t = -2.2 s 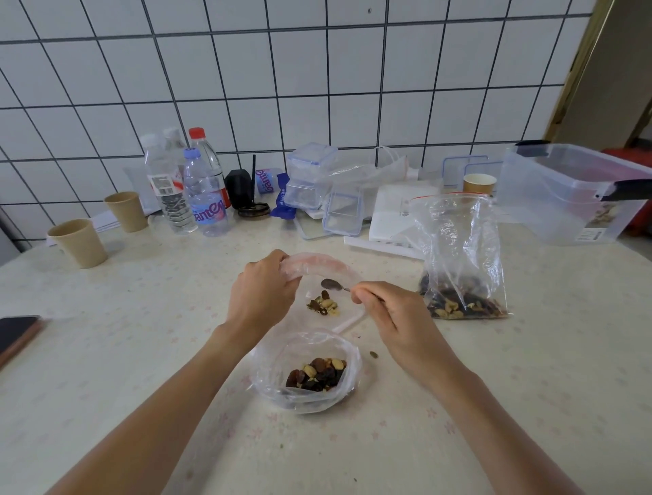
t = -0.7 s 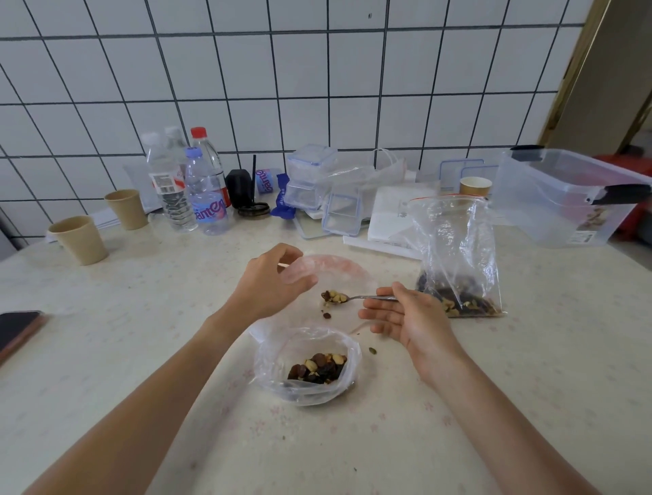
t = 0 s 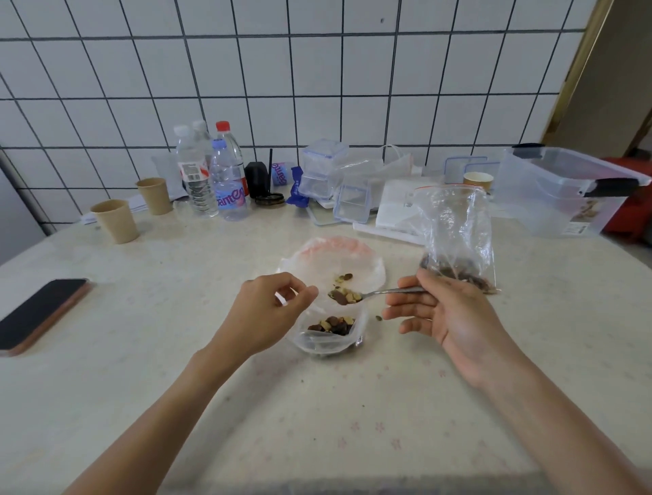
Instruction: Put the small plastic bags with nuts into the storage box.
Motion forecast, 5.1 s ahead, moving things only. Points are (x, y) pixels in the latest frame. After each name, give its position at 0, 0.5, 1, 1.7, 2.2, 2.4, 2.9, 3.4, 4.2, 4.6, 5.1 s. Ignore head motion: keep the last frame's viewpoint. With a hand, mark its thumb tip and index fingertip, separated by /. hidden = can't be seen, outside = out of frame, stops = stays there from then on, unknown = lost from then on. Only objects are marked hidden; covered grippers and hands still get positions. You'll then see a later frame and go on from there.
metal spoon: (375, 293) (370, 311) (375, 265) (373, 269) (371, 275) (364, 278) (362, 280) (371, 281) (364, 280) (370, 275) (377, 259)
translucent plastic bag with pink rim: (334, 266) (334, 266) (334, 266) (337, 267) (335, 265) (337, 264) (339, 259) (333, 257) (334, 253) (333, 251) (328, 256)
left hand: (314, 285)/(308, 298) (312, 290)/(312, 296) (309, 258)/(291, 246) (325, 282)/(309, 282) (322, 286)/(313, 280) (323, 285)/(312, 281) (325, 284)/(318, 272) (320, 278)/(312, 263) (329, 288)/(327, 267) (325, 281)/(316, 261) (315, 252)/(288, 232)
right hand: (417, 270)/(396, 286) (385, 330)/(380, 320) (405, 249)/(387, 263) (394, 261)/(380, 268) (393, 263)/(378, 272) (386, 265)/(372, 277) (388, 269)/(374, 280) (398, 266)/(383, 278) (391, 273)/(374, 282) (402, 271)/(383, 277) (413, 248)/(392, 258)

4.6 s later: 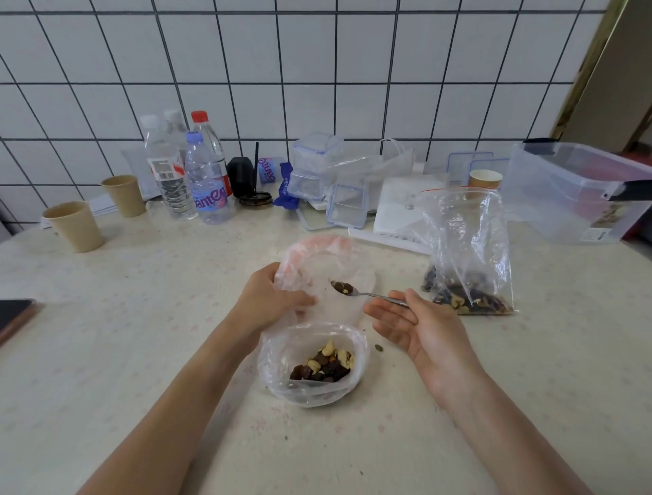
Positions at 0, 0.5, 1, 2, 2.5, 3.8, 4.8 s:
metal spoon: (369, 295) (378, 278) (377, 335) (353, 281) (359, 306) hidden hidden
small zip bag with nuts: (315, 364) (315, 364) (320, 368) (320, 359) (320, 359) (329, 357) (332, 351)
translucent plastic bag with pink rim: (325, 276) (315, 306) stops
left hand: (316, 300)/(306, 276) (305, 267)/(274, 242) (287, 337)/(277, 368) (287, 327)/(287, 350) (267, 319)/(276, 345) (294, 333)/(314, 333) (288, 324)/(309, 318)
right hand: (407, 290)/(385, 297) (421, 266)/(396, 278) (423, 310)/(394, 329) (383, 263)/(366, 278) (395, 290)/(403, 291) (375, 327)/(349, 331) (382, 313)/(373, 323)

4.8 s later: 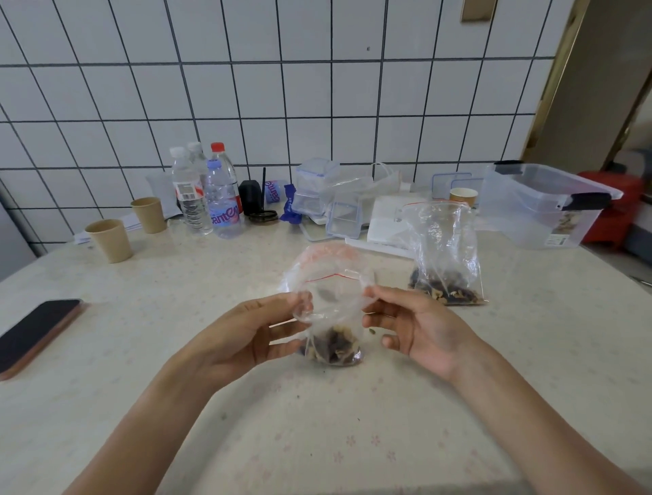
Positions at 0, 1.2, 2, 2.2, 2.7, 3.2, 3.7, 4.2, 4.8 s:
small zip bag with nuts: (333, 322) (335, 321) (334, 317) (334, 320) (335, 307) (332, 310) (328, 307) (332, 308) (334, 314)
left hand: (300, 299)/(315, 299) (330, 291)/(319, 291) (329, 267)/(330, 283) (316, 284)/(304, 276) (316, 254)/(316, 273) (316, 257)/(298, 243) (306, 286)/(302, 264) (301, 277)/(291, 263) (339, 287)/(321, 267)
right hand: (371, 290)/(364, 298) (354, 288)/(358, 283) (351, 280)/(354, 287) (379, 277)/(371, 270) (353, 265)/(363, 275) (359, 260)/(370, 249) (350, 284)/(346, 276) (356, 271)/(379, 258) (343, 289)/(348, 274)

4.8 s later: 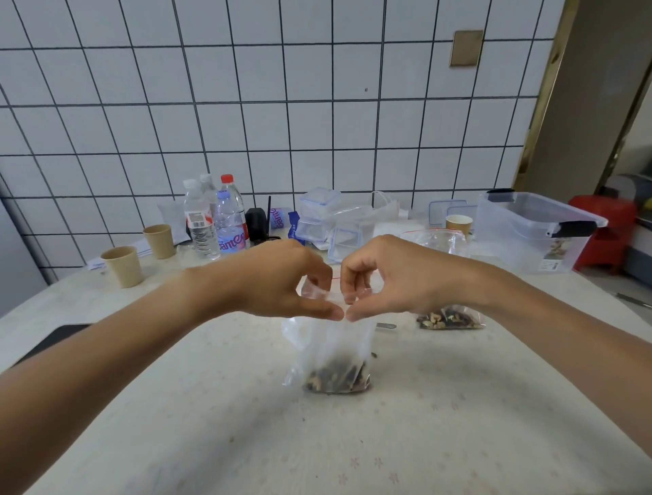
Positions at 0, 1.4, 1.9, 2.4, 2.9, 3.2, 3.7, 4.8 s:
left hand: (342, 313)/(324, 294) (304, 294)/(296, 277) (352, 285)/(350, 267) (362, 264)/(351, 271) (357, 278)/(352, 274) (354, 268)/(350, 272) (360, 265)/(353, 270) (345, 307)/(361, 301)
right hand: (345, 315)/(350, 301) (369, 298)/(375, 292) (362, 294)/(365, 293) (368, 292)/(382, 288) (375, 293)/(381, 281) (368, 278)/(381, 269) (391, 272)/(376, 282) (369, 312)/(369, 301)

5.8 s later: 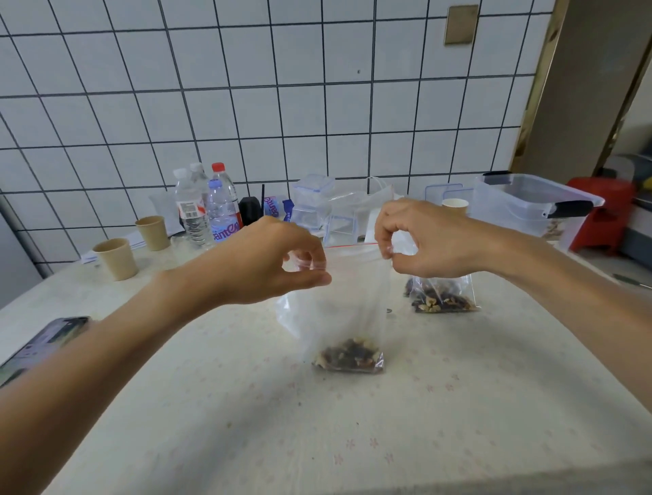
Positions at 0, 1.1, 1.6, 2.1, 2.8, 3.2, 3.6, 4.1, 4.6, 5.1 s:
small zip bag with nuts: (346, 310) (416, 299) (456, 286) (452, 276) stops
left hand: (331, 276)/(322, 269) (376, 306)/(385, 318) (384, 359)/(389, 354) (336, 400)/(339, 386) (279, 413)/(290, 410) (370, 361)/(391, 365) outside outside outside outside
right hand: (395, 259)/(386, 259) (447, 282)/(434, 302) (465, 285)/(471, 293) (486, 361)/(479, 354) (502, 418)/(485, 410) outside unknown

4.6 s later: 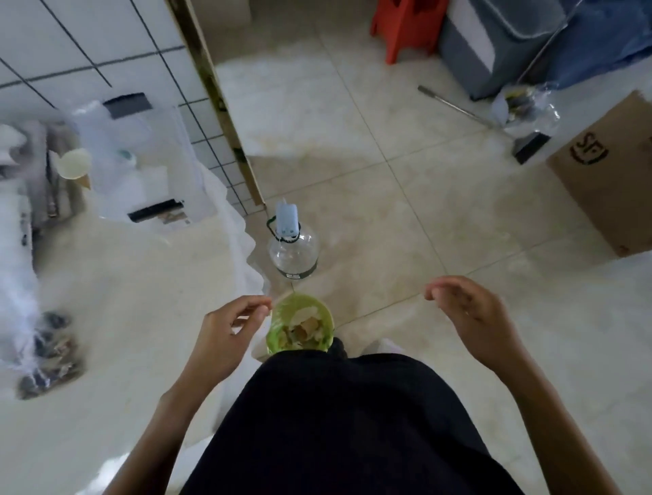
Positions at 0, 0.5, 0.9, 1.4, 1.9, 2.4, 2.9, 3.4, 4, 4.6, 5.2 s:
clear storage box with black latches: (143, 161) (143, 161) (143, 161) (152, 158) (269, 210) (359, 351) outside outside (94, 402) (107, 332) (49, 361)
left hand: (264, 311)/(274, 305) (240, 271)/(243, 260) (304, 243)/(294, 236) (344, 253)/(333, 245) (397, 310)/(386, 306) (530, 471)/(519, 467) outside outside outside outside outside
right hand: (435, 293)/(427, 291) (299, 147)/(293, 149) (195, 125)/(213, 143) (200, 155)/(207, 164) (294, 172)/(306, 173) (375, 307)/(385, 295) (269, 464)/(289, 458) (99, 483)/(127, 472) (146, 394)/(165, 407) (149, 332)/(170, 341) outside

